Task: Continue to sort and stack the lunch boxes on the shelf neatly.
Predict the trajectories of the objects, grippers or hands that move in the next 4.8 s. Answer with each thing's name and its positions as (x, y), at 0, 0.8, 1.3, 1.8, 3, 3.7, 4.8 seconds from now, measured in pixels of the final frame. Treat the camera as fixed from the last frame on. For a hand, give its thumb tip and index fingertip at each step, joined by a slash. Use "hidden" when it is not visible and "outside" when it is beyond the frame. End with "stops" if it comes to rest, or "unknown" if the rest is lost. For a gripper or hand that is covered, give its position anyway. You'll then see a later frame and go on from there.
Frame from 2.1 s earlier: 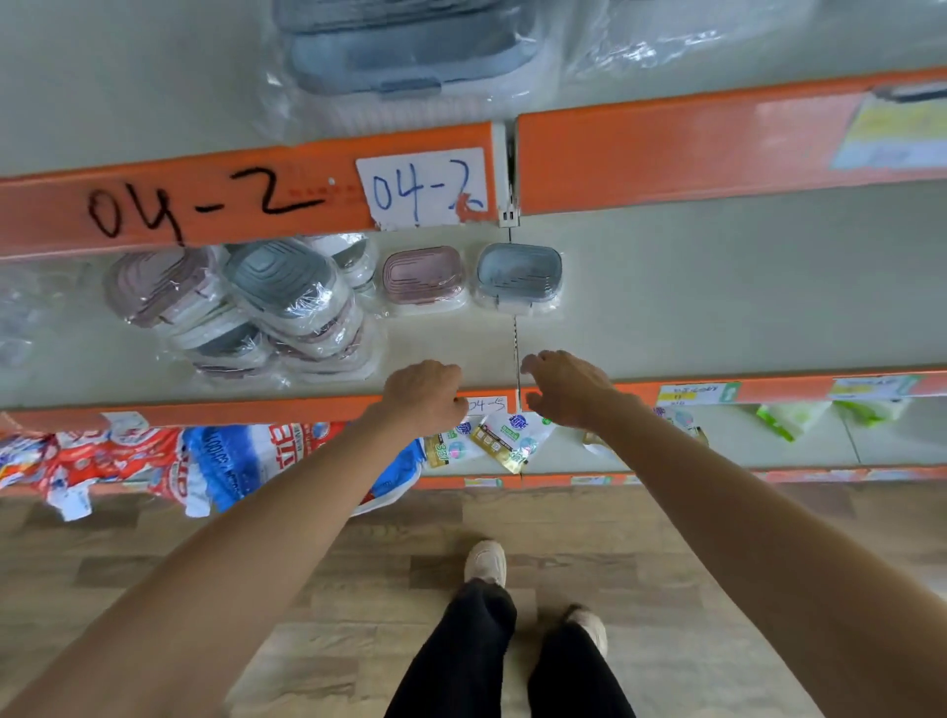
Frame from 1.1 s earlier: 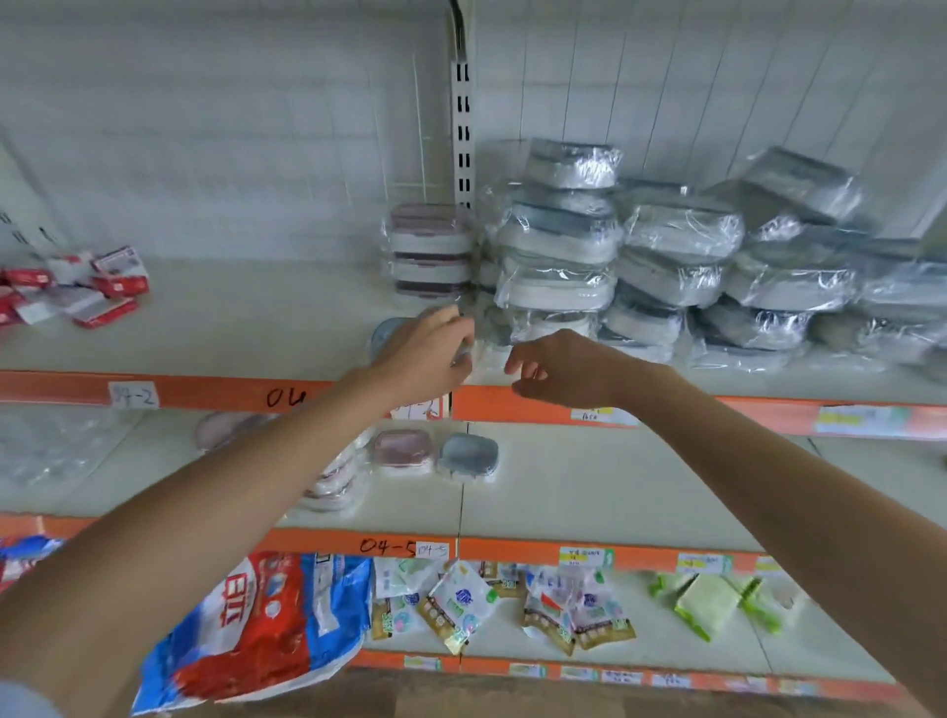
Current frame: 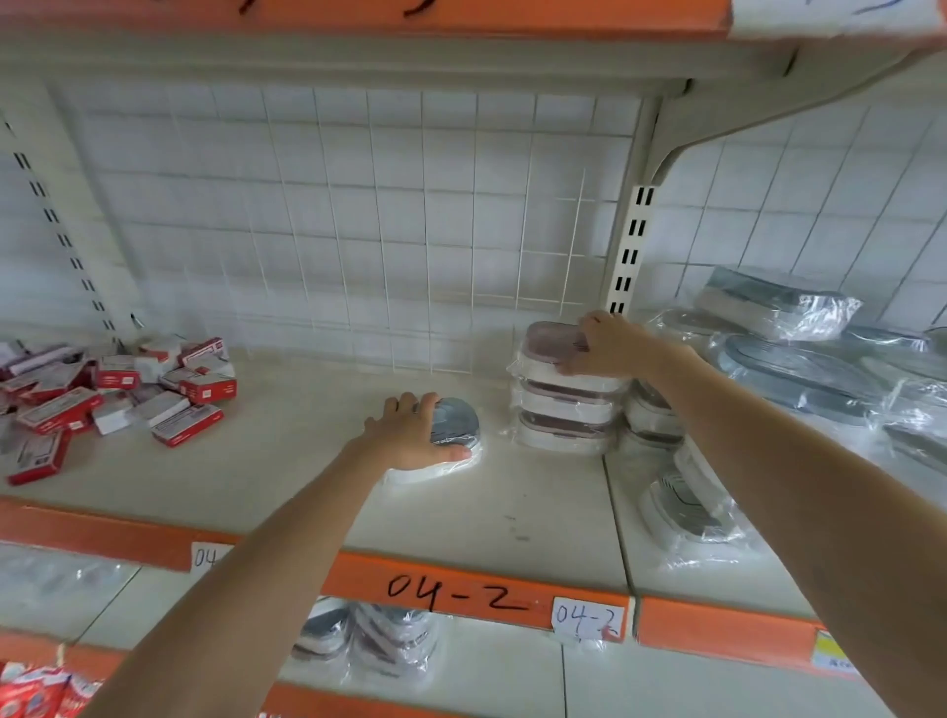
blue-lidded lunch box: (438, 434) (431, 441) (443, 544) outside (490, 696) (486, 663) (486, 663)
pink-lidded lunch box: (565, 354) (532, 445) (583, 594) outside (586, 709) (574, 675) (574, 675)
left hand: (470, 450)/(439, 400) (476, 487)/(439, 405) (512, 634)/(450, 510) outside outside/(501, 669) outside/(486, 658) (637, 677)/(624, 676)
right hand: (554, 366)/(579, 328) (533, 514)/(553, 416) outside/(600, 564) outside outside/(577, 694) outside/(567, 681) outside/(738, 695)

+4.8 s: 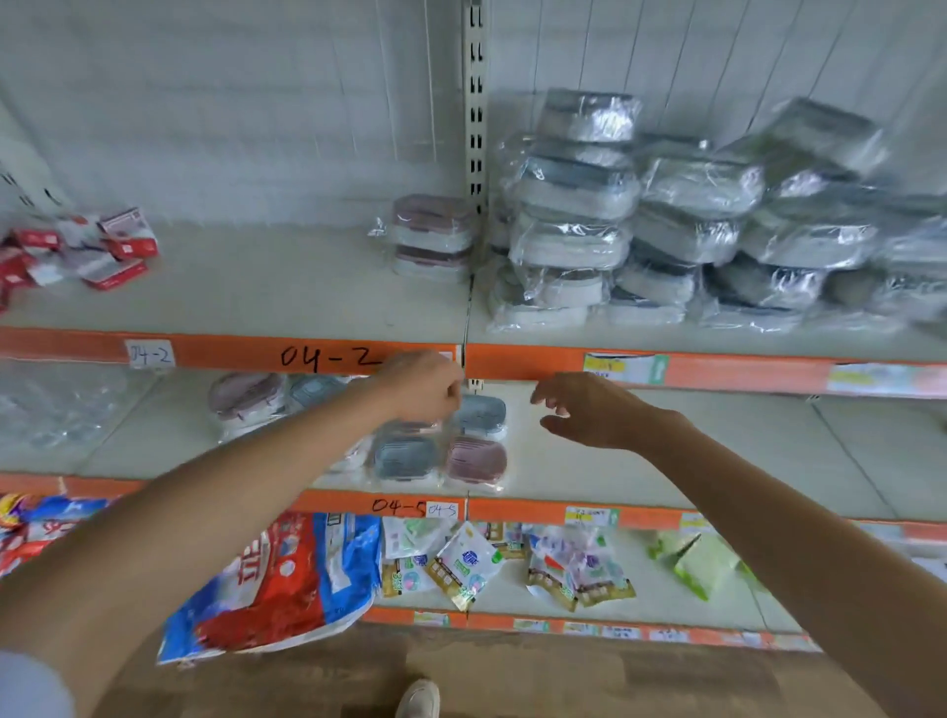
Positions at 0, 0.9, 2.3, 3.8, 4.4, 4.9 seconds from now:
pink-lidded lunch box: (432, 222) (439, 227) (402, 401) (417, 400) (411, 395) (411, 395)
blue-lidded lunch box: (576, 187) (573, 180) (501, 433) (478, 405) stops
left hand: (458, 390)/(454, 395) (444, 249)/(446, 181) (439, 437)/(391, 358) (415, 415)/(419, 393) (412, 457)/(412, 450) (447, 431)/(447, 439)
right hand: (541, 417)/(531, 398) (550, 177)/(576, 137) (481, 467)/(516, 395) (478, 416)/(476, 397) (469, 464)/(467, 437) (506, 445)/(497, 422)

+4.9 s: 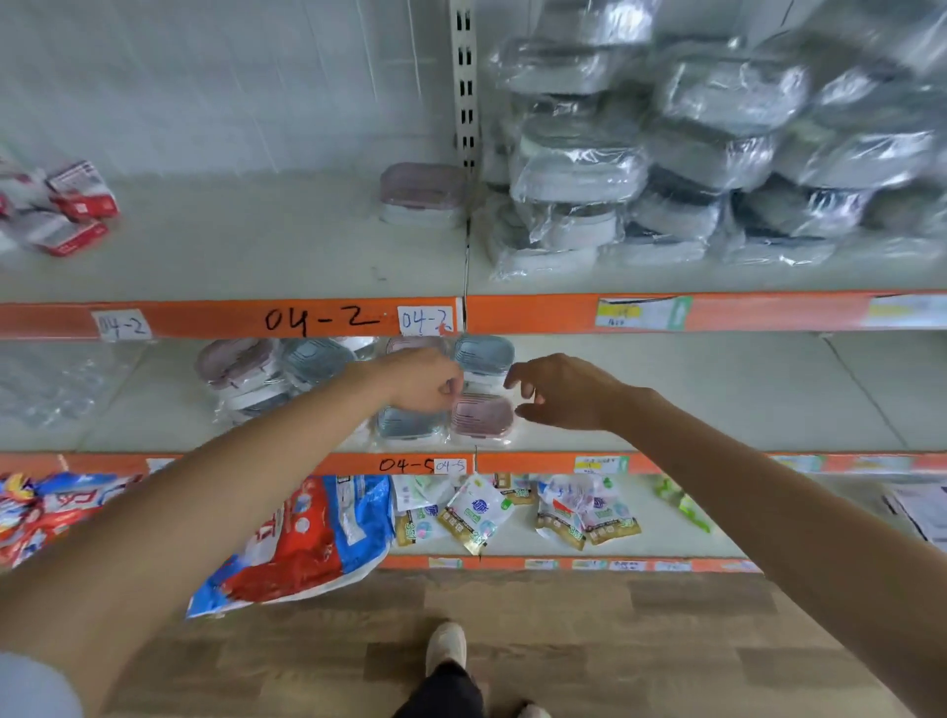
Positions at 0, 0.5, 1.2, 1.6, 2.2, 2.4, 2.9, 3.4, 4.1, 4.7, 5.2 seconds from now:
pink-lidded lunch box: (423, 194) (423, 194) (430, 186) (427, 205) (400, 226) (396, 324) (410, 466) (411, 434) (416, 399) stops
pale green-lidded lunch box: (579, 160) (579, 160) (579, 160) (576, 156) (525, 210) (486, 342) (524, 489) (499, 437) (491, 398) stops
left hand: (451, 393)/(452, 400) (464, 247)/(464, 253) (446, 208)/(432, 163) (453, 229)/(423, 184) (435, 265)/(383, 178) (432, 367)/(380, 284) (425, 514)/(398, 442) (415, 459)/(406, 415) (416, 442)/(410, 403) (433, 455)/(433, 448) (510, 402)/(504, 412)
right hand: (515, 404)/(504, 380) (554, 238)/(537, 217) (546, 163)/(580, 106) (539, 169)/(584, 111) (499, 265)/(552, 176) (481, 393)/(512, 305) (518, 527)/(529, 452) (485, 459)/(513, 416) (475, 447)/(485, 401) (498, 463)/(493, 440) (578, 379)/(571, 370)

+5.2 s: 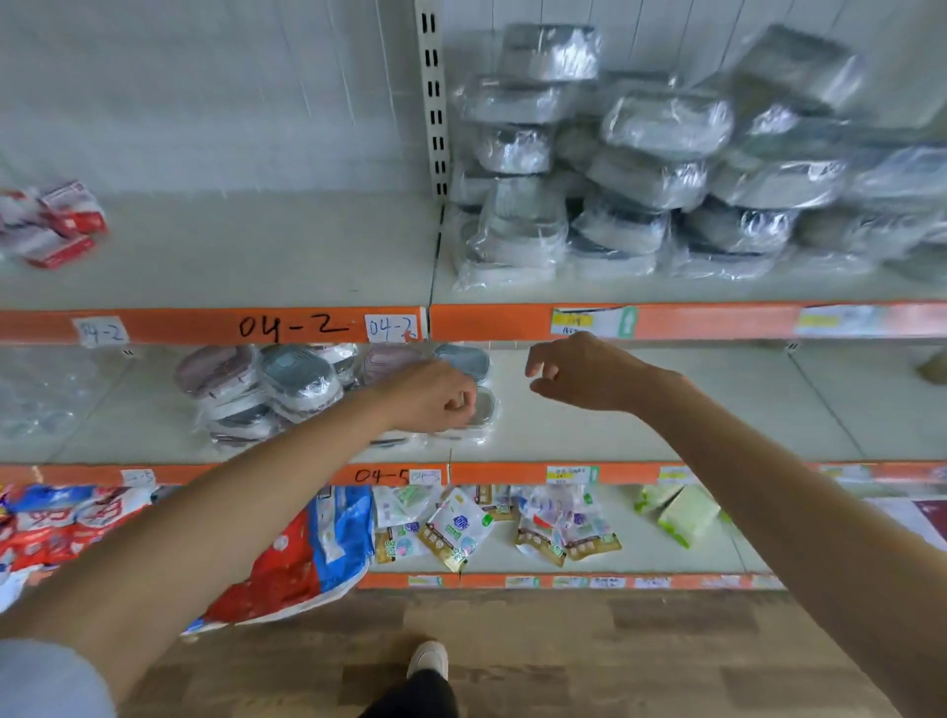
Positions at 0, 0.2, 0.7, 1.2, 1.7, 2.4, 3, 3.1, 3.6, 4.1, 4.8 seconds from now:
beige-lidded lunch box: (513, 101) (513, 101) (513, 101) (513, 101) (518, 98) (380, 180) (290, 249) (289, 250) (253, 219) (322, 367) (411, 484)
blue-lidded lunch box: (550, 52) (550, 52) (550, 52) (537, 48) (588, 38) (430, 95) (369, 229) (366, 227) (360, 218) (419, 367) (488, 485)
left hand: (471, 404)/(466, 414) (481, 320)/(470, 333) (466, 139)/(463, 149) (485, 93)/(480, 53) (520, 108)/(515, 55) (396, 202)/(368, 155) (308, 267)/(276, 226) (307, 266)/(271, 217) (296, 240)/(214, 188) (355, 400)/(288, 334) (425, 518)/(396, 457)
right hand: (531, 381)/(527, 373) (551, 295)/(545, 293) (525, 158)/(524, 133) (516, 47)/(572, 19) (565, 34)/(623, 1) (416, 110)/(444, 63) (366, 264)/(393, 207) (362, 267)/(390, 199) (343, 266)/(392, 178) (411, 411)/(448, 327) (485, 526)/(514, 457)

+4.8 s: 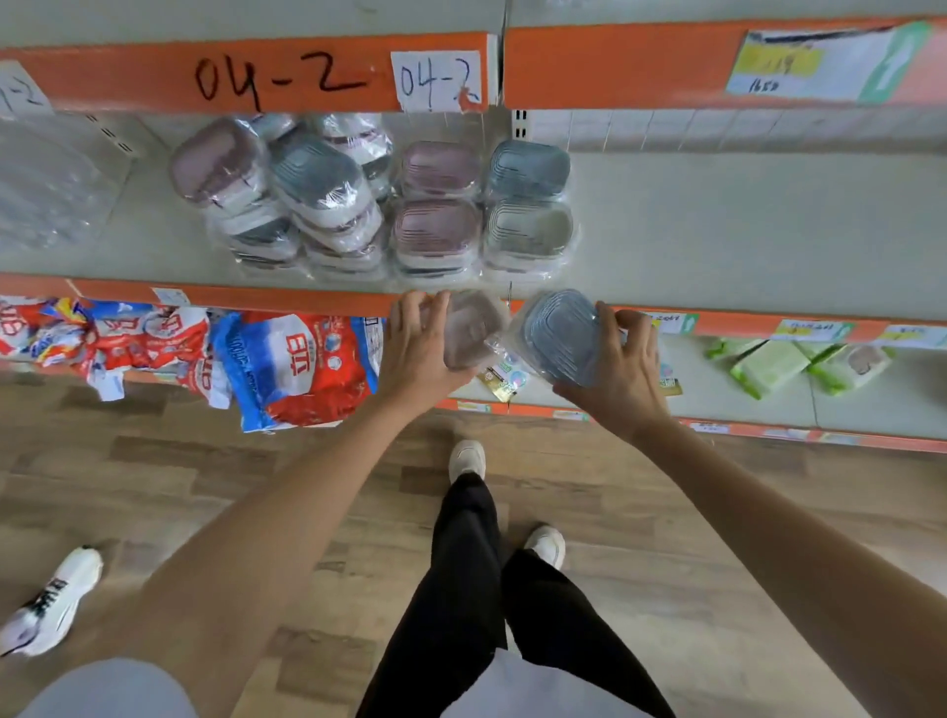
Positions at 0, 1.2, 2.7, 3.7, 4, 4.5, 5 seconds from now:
beige-lidded lunch box: (463, 330) (437, 156) (428, 154) stops
blue-lidded lunch box: (561, 338) (525, 155) stops
left hand: (479, 370)/(445, 296) (439, 188)/(441, 142) outside outside outside outside outside
right hand: (553, 386)/(598, 304) (543, 187)/(536, 163) outside outside outside outside outside

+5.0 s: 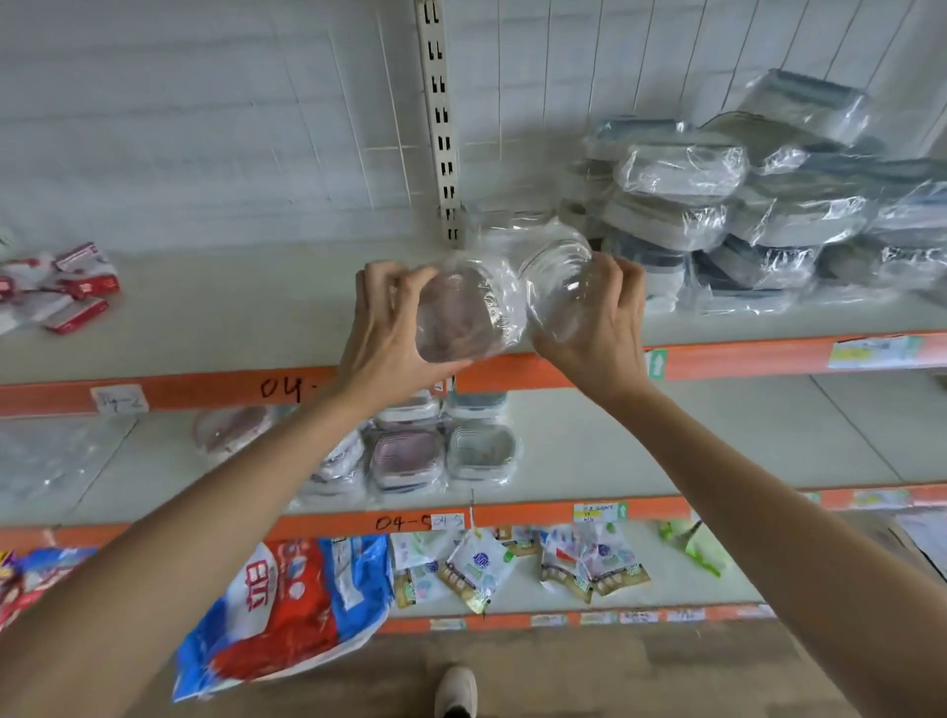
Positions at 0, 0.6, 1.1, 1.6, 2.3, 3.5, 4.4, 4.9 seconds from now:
beige-lidded lunch box: (465, 311) (436, 507) (409, 452) (407, 433) (400, 438) stops
pale green-lidded lunch box: (565, 290) (531, 494) (479, 449) (481, 430) stops
beige-lidded lunch box: (506, 229) (506, 229) (506, 229) (506, 229) (506, 229) (513, 238) (433, 254) (393, 302)
pale green-lidded lunch box: (507, 300) (507, 300) (507, 300) (507, 300) (507, 300) (507, 300) (497, 291) (495, 276)
left hand: (480, 357)/(430, 265) (444, 550)/(420, 473) (408, 477)/(399, 423) (403, 483)/(404, 438) (427, 482)/(422, 475) (520, 234)/(499, 192) (446, 270)/(405, 229) (407, 345)/(361, 273)
right hand: (537, 321)/(593, 260) (537, 535)/(546, 456) (505, 471)/(491, 419) (492, 484)/(484, 446) (505, 475)/(498, 453) (512, 320)/(521, 250) (480, 324)/(515, 269) (481, 319)/(531, 243)

